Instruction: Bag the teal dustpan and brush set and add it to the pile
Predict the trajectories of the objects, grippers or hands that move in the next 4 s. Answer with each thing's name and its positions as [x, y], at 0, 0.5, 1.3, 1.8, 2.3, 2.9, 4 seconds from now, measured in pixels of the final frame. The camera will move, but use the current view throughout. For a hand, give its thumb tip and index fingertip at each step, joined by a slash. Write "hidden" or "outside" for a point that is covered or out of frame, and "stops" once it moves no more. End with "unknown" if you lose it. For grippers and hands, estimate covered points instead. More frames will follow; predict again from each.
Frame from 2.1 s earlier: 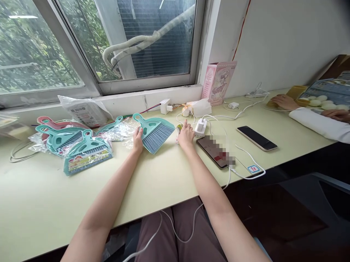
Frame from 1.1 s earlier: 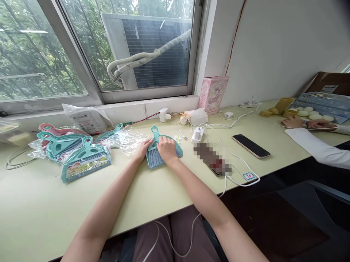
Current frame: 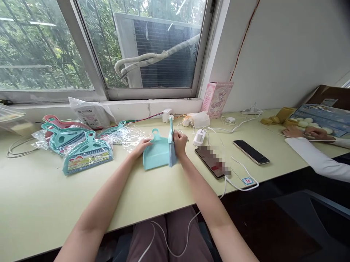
teal dustpan: [156, 153] [154, 156] [151, 161] [153, 154] [153, 149] [163, 150] [156, 137]
teal hand brush with blue bristles: [171, 143] [179, 148] [175, 146] [183, 129] [159, 147] [163, 148] [156, 136]
right hand: [176, 129]/[173, 140] [184, 135]/[185, 139] [181, 137]/[180, 136] [194, 125]/[194, 122] [167, 138]/[165, 137] [166, 140]/[168, 141] unknown

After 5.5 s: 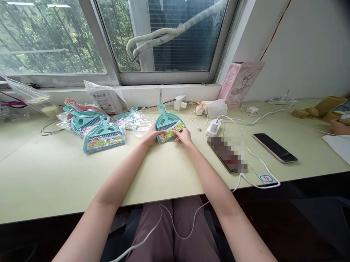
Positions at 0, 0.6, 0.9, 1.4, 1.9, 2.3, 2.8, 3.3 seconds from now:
teal dustpan: [168, 124] [167, 122] [170, 121] [181, 118] [180, 122] [179, 131] stops
teal hand brush with blue bristles: [168, 122] [166, 120] [169, 119] [181, 115] [179, 120] [177, 130] stops
colorful paper label card: [171, 132] [168, 130] [172, 128] [182, 124] [182, 128] [184, 133] stops
clear plastic bag: [142, 124] [142, 124] [142, 124] [152, 122] stops
left hand: [166, 132]/[162, 118] [164, 128]/[161, 119] [160, 121]/[163, 123] [159, 133]/[166, 133] [164, 132]/[160, 129] [154, 129]/[155, 129] [152, 128]/[152, 129] [150, 125]/[151, 127]
right hand: [171, 132]/[175, 133] [170, 128]/[171, 128] [175, 127]/[175, 126] [185, 124]/[186, 122] [185, 126]/[186, 125] [186, 131]/[186, 129] stops

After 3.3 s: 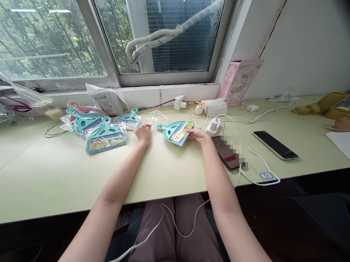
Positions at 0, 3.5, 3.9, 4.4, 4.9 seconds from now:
teal dustpan: [177, 132] [166, 122] [174, 121] [175, 120] [171, 118]
teal hand brush with blue bristles: [175, 130] [165, 119] [173, 119] [174, 117] [170, 116]
colorful paper label card: [182, 132] [168, 129] [176, 128] [176, 127] [173, 126]
clear plastic bag: [153, 120] [167, 127] [175, 125] [175, 124] [172, 123]
left hand: [150, 126]/[151, 127] [154, 117]/[166, 119] [171, 131]/[170, 127] [172, 132]/[170, 125] [169, 130]/[167, 123]
right hand: [184, 131]/[185, 128] [172, 127]/[173, 125] [178, 126]/[179, 124] [188, 119]/[181, 124] [182, 120]/[178, 122]

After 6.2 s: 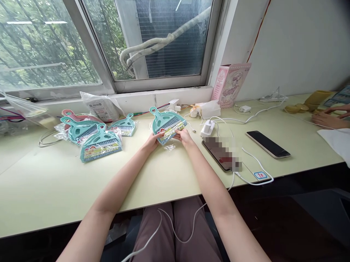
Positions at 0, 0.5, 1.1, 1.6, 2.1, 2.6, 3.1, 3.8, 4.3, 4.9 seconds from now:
teal dustpan: [168, 126] [168, 127] [168, 127] [168, 127] [168, 127] [167, 127] [155, 126] [159, 126] [162, 128] [168, 126]
teal hand brush with blue bristles: [167, 123] [167, 124] [167, 125] [167, 125] [166, 124] [166, 125] [154, 123] [157, 124] [161, 126] [167, 123]
colorful paper label card: [171, 132] [171, 133] [171, 133] [171, 134] [170, 133] [170, 133] [158, 130] [161, 132] [164, 135] [168, 132]
clear plastic bag: [168, 131] [168, 132] [169, 132] [169, 132] [168, 132] [168, 132] [156, 129] [159, 129] [163, 130] [168, 128]
left hand: [165, 132]/[164, 130] [165, 135]/[165, 131] [166, 135]/[166, 132] [166, 134]/[165, 131] [165, 134]/[165, 131] [165, 135]/[164, 132] [152, 132]/[151, 129] [154, 135]/[154, 131] [157, 137]/[158, 133] [158, 141]/[163, 132]
right hand: [174, 130]/[174, 128] [175, 129]/[174, 129] [174, 129]/[174, 129] [174, 130]/[174, 129] [174, 130]/[174, 129] [174, 130]/[173, 130] [183, 129]/[178, 119] [173, 126]/[173, 126] [175, 127]/[178, 120] [181, 129]/[179, 128]

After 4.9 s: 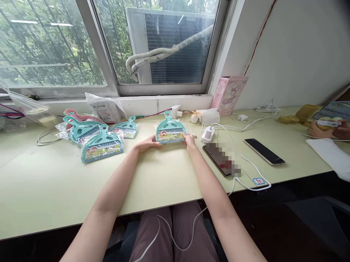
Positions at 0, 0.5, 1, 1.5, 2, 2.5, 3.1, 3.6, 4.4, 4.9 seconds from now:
teal dustpan: [171, 130] [172, 129] [169, 128] [166, 127] [169, 126] [153, 131] [100, 151] [101, 142] [99, 145] [99, 145]
teal hand brush with blue bristles: [171, 128] [172, 127] [169, 126] [166, 125] [169, 124] [152, 129] [100, 147] [101, 139] [99, 142] [99, 142]
colorful paper label card: [171, 136] [172, 135] [169, 135] [166, 135] [170, 135] [156, 139] [105, 158] [106, 146] [98, 153] [98, 153]
clear plastic bag: [171, 132] [172, 131] [169, 130] [166, 129] [169, 129] [154, 134] [102, 153] [102, 144] [99, 148] [99, 148]
bagged teal dustpan and brush set: [126, 129] [126, 129] [126, 129] [126, 129] [126, 129] [126, 129] [126, 129] [126, 129] [131, 127] [165, 135]
left hand: [161, 145]/[166, 136] [163, 134]/[164, 134] [162, 133]/[161, 133] [164, 135]/[158, 130] [163, 132]/[159, 131] [143, 137]/[143, 138] [95, 145]/[74, 136] [113, 137]/[109, 128] [151, 138]/[146, 134] [155, 137]/[153, 132]
right hand: [183, 134]/[181, 133] [182, 134]/[181, 134] [180, 133]/[179, 132] [173, 132]/[175, 132] [177, 132]/[178, 131] [170, 133]/[166, 133] [165, 136]/[159, 145] [163, 137]/[160, 146] [164, 137]/[160, 141] [176, 138]/[175, 132]

